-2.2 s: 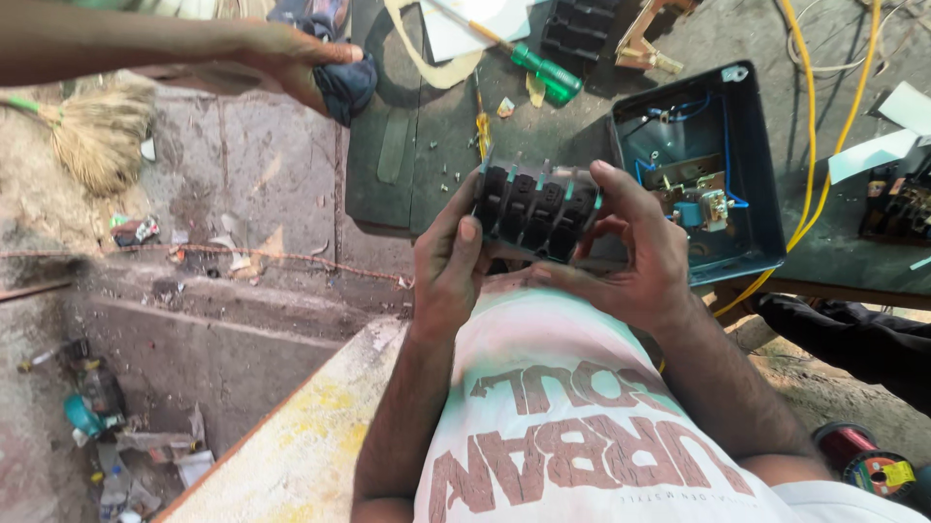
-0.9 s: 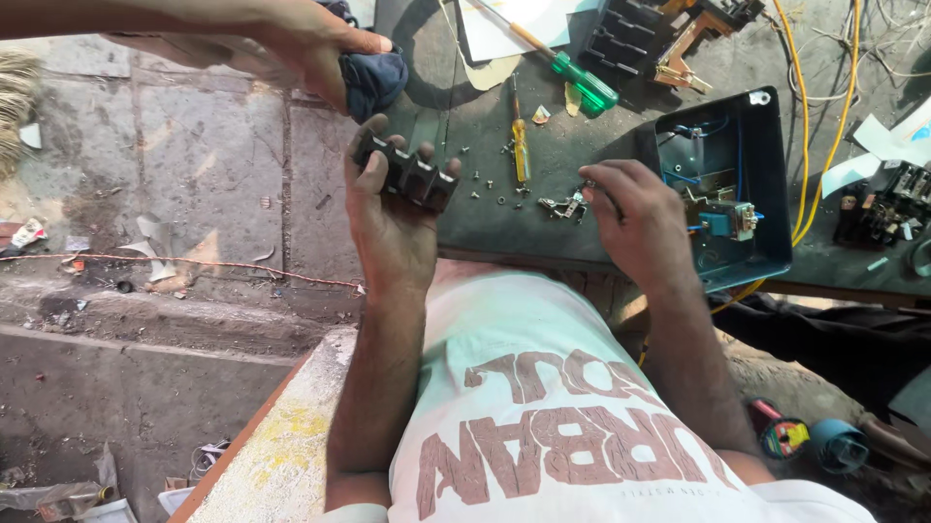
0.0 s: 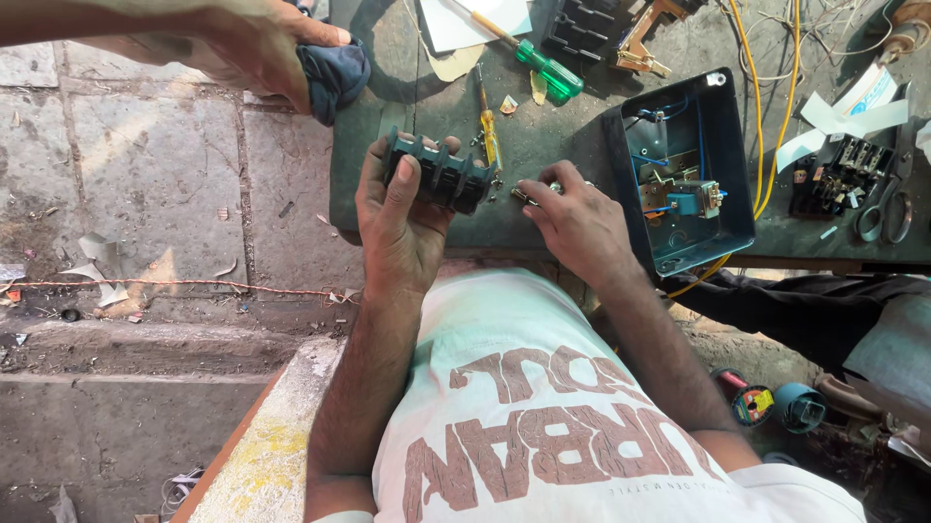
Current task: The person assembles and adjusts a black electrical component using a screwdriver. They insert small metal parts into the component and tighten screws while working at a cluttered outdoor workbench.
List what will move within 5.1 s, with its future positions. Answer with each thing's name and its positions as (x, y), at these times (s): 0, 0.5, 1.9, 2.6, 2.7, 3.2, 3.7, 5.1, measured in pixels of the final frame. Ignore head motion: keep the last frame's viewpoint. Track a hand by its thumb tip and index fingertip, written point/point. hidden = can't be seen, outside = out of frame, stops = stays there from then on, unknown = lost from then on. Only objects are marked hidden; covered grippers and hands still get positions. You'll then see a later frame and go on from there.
black ribbed terminal block: (438, 173) (442, 162) (495, 164) (506, 166) (500, 168) (495, 164) (494, 162) (509, 167)
small metal contact clip: hidden (542, 203) (537, 203) (533, 198) (544, 197) (550, 188) (584, 161) hidden
left hand: (403, 162)/(405, 139) (397, 157)/(408, 134) (437, 177)/(462, 145) (463, 223)/(461, 156) (458, 218)/(455, 154) (441, 197)/(458, 145) (440, 188)/(458, 143) (458, 202)/(470, 153)
right hand: (529, 212)/(524, 191) (533, 213)/(537, 192) (530, 222)/(543, 209) (533, 209)/(541, 195) (546, 200)/(556, 190) (555, 195)/(555, 168) (581, 167)/(590, 152) (525, 204)/(527, 188)

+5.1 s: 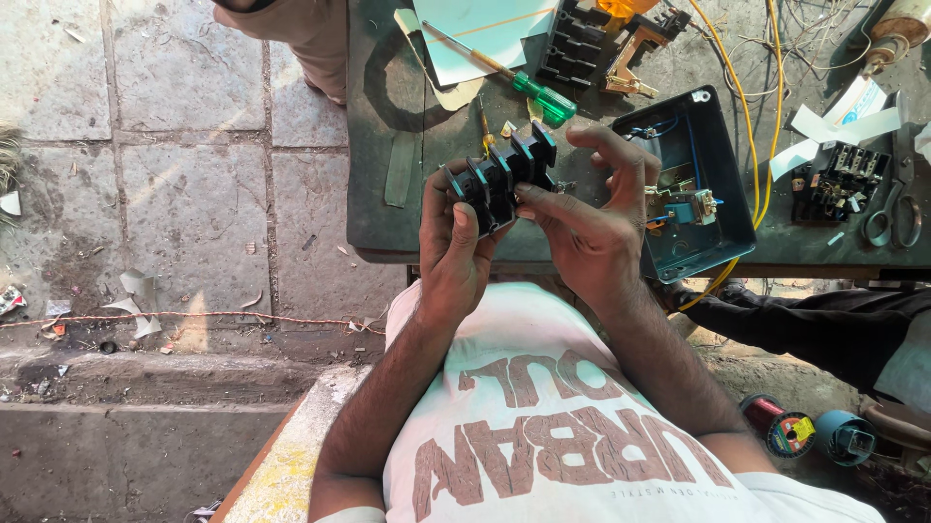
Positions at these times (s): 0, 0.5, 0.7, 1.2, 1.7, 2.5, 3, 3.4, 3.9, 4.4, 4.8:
black ribbed terminal block: (502, 177) (505, 178) (507, 181) (507, 186) (512, 191) (513, 195) (527, 172) (522, 165) (519, 157) (456, 151) (395, 171)
small metal contact clip: hidden hidden hidden hidden (519, 206) (517, 202) (526, 193) (524, 184) hidden hidden hidden
left hand: (456, 210)/(466, 167) (459, 209)/(470, 169) (460, 210)/(473, 169) (453, 208)/(473, 171) (463, 195)/(457, 144) (508, 226)/(464, 119) (497, 242)/(488, 186) (520, 243)/(513, 193) (548, 235)/(515, 177) (492, 225)/(459, 183) (393, 257)/(387, 199)
right hand: (518, 210)/(518, 194) (523, 214)/(515, 194) (525, 215)/(515, 195) (525, 213)/(533, 194) (539, 240)/(557, 169) (540, 249)/(568, 176) (556, 231)/(579, 162) (540, 232)/(581, 164) (536, 231)/(590, 165) (504, 239)/(518, 183) (518, 208)/(509, 198)

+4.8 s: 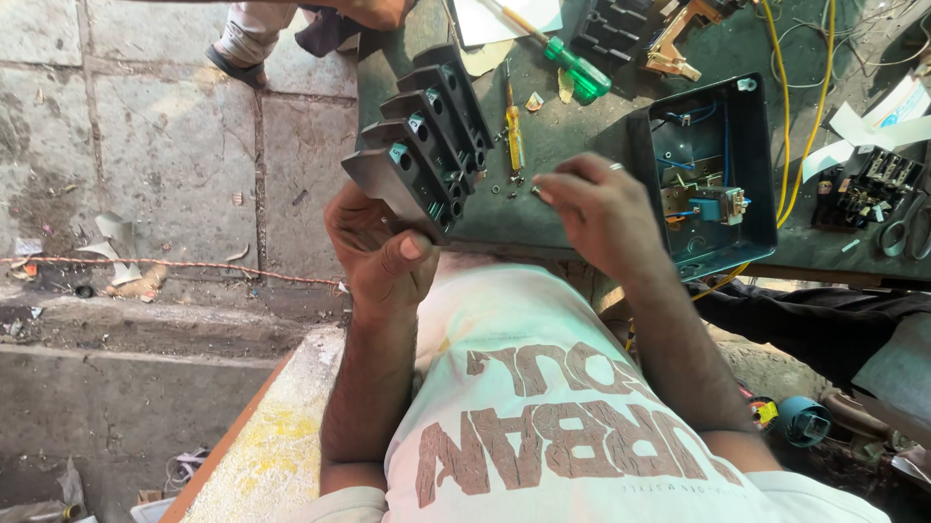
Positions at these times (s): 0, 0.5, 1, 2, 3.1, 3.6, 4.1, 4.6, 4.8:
black ribbed terminal block: (422, 145) (403, 163) (414, 167) (498, 189) (453, 185) (468, 189) (474, 192) (486, 201) (483, 200)
yellow-handled screwdriver: (512, 122) (512, 122) (512, 122) (512, 122) (624, 169) (588, 280) (579, 282) (591, 275) (595, 281)
small metal screw: hidden hidden (486, 184) (505, 231) (459, 219) (481, 225) (492, 240) (509, 244) (504, 243)
left hand: (416, 244)/(410, 176) (377, 254)/(383, 192) (384, 242)/(398, 186) (440, 249)/(478, 200) (396, 243)/(429, 188) (416, 259)/(448, 187) (431, 271)/(452, 207) (451, 284)/(476, 239) (440, 282)/(480, 212)
right hand: (546, 191)/(537, 179) (495, 188)/(490, 179) (490, 191)/(490, 176) (511, 253)/(522, 228) (627, 194)/(626, 148) (572, 288)/(563, 260) (572, 299)/(591, 258) (570, 298)/(606, 256) (571, 310)/(602, 268)

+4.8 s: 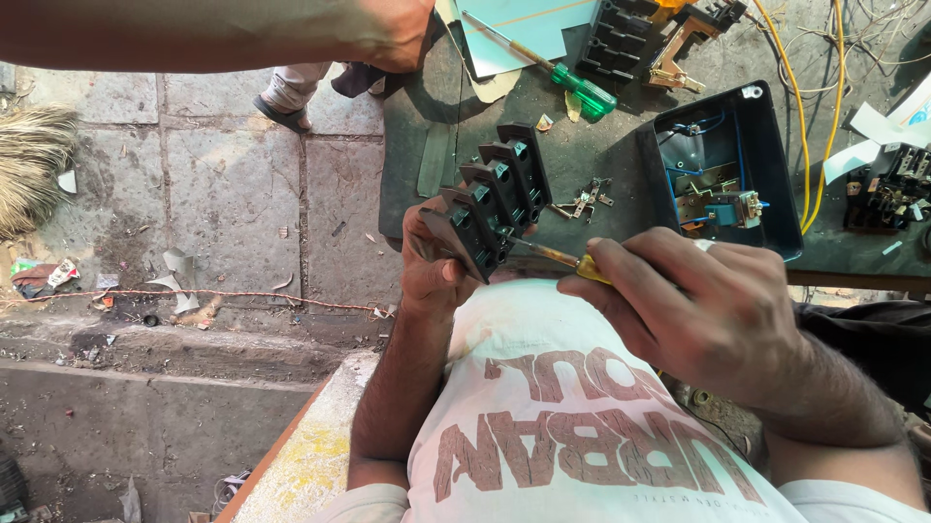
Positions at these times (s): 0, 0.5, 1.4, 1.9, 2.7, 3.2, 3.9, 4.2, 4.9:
black ribbed terminal block: (489, 200) (490, 205) (492, 205) (496, 209) (498, 211) (499, 214) (506, 213) (504, 207) (511, 195)
yellow-handled screwdriver: (585, 266) (582, 269) (582, 261) (587, 268) (587, 264) (589, 269) (582, 262) (584, 267) (566, 249)
small metal screw: (505, 237) (508, 244) (511, 242) (514, 243) (517, 247) (517, 251) hidden hidden hidden
left hand: (450, 275)/(488, 212) (452, 280)/(489, 209) (458, 281)/(489, 232) (464, 281)/(492, 219) (466, 287)/(497, 225) (466, 287)/(498, 227) (474, 284)/(502, 219) (470, 282)/(504, 234) (486, 265)/(501, 228)
right hand: (570, 298)/(597, 257) (568, 297)/(591, 261) (571, 288)/(604, 263) (566, 302)/(597, 252) (568, 287)/(606, 253) (570, 299)/(598, 255) (573, 289)/(598, 264) (574, 285)/(603, 255) (602, 259)/(599, 233)

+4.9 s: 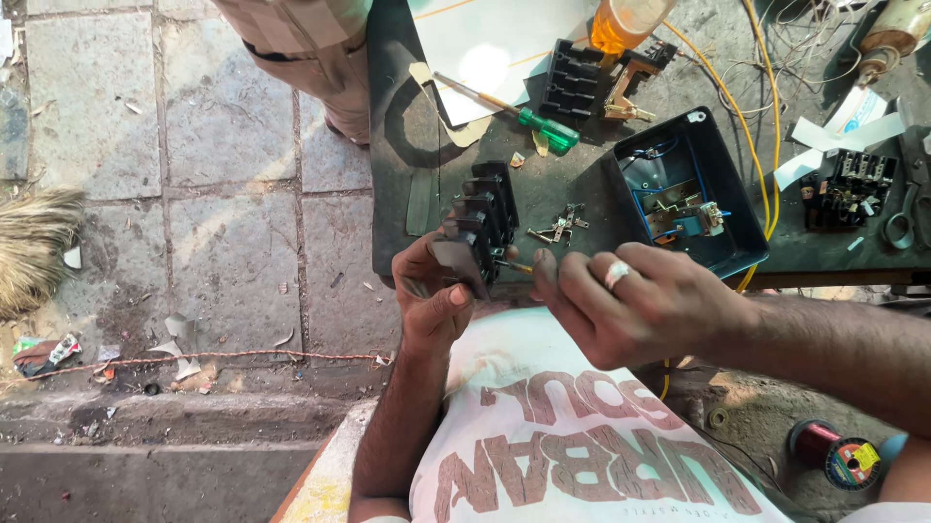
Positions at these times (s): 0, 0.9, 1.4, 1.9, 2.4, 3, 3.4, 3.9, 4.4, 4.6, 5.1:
black ribbed terminal block: (477, 227) (460, 234) (463, 233) (464, 228) (463, 233) (446, 233) (460, 236) (490, 226) (571, 247) stops
yellow-handled screwdriver: (529, 269) (561, 282) (544, 282) (556, 265) (529, 275) (517, 276) (526, 295) (609, 269) hidden hidden hidden
left hand: (460, 292)/(473, 258) (425, 297)/(443, 231) (436, 303)/(454, 247) (448, 304)/(448, 235) (452, 320)/(443, 247) (445, 308)/(434, 247) (447, 321)/(428, 250) (508, 320)/(480, 266) (578, 309)/(521, 284) (572, 303)/(527, 286) (568, 308)/(532, 286)
right hand: (562, 274)/(555, 250) (590, 298)/(535, 261) (576, 291)/(529, 266) (547, 289)/(540, 265) (546, 304)/(533, 275) (534, 305)/(519, 278) (596, 315)/(564, 285) (588, 298)/(565, 264) (603, 269)/(593, 251) (597, 274)/(592, 245) (603, 274)/(596, 242)

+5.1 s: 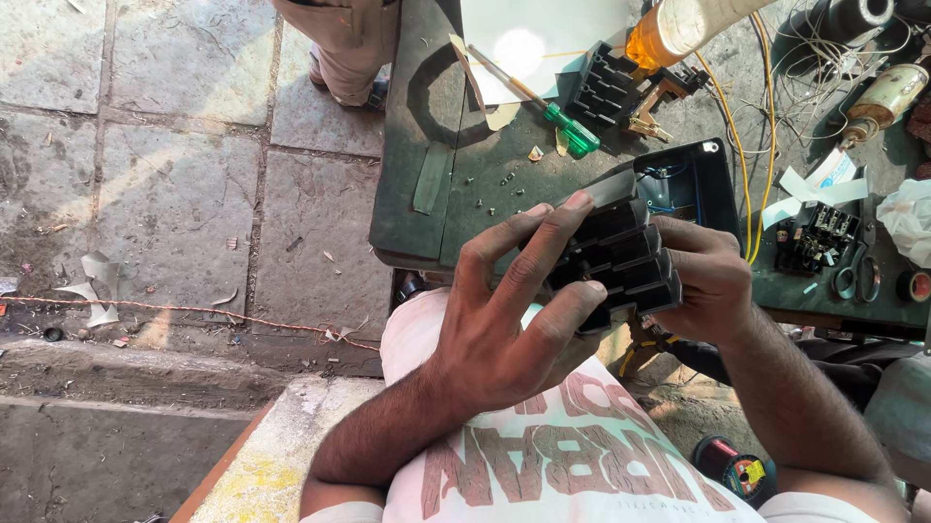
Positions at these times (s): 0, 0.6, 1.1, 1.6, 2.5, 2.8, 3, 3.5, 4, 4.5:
black ribbed terminal block: (614, 256) (507, 230) (503, 238) (492, 246) (494, 265) (525, 281) (523, 289) (512, 287) (434, 232) (440, 235)
yellow-handled screwdriver: hidden (605, 292) (582, 302) (555, 302) (566, 321) (573, 300) (576, 288) (582, 266) (587, 251) (536, 255)
small metal screw: hidden (508, 259) (510, 272) hidden hidden hidden hidden hidden (446, 257) (452, 260)
left hand: (600, 313)/(589, 284) (444, 253)/(504, 158) (453, 247)/(502, 161) (463, 266)/(493, 162) (450, 276)/(481, 166) (478, 281)/(533, 188) (477, 294)/(537, 197) (463, 290)/(520, 196) (376, 237)/(422, 162) (390, 237)/(429, 170)
right hand: (623, 284)/(622, 253) (599, 327)/(574, 281) (600, 323)/(555, 284) (589, 316)/(552, 280) (614, 348)/(602, 313) (639, 359)/(623, 320) (644, 369)/(624, 325) (605, 365)/(618, 343) (593, 267)/(589, 233) (521, 261)/(529, 235)

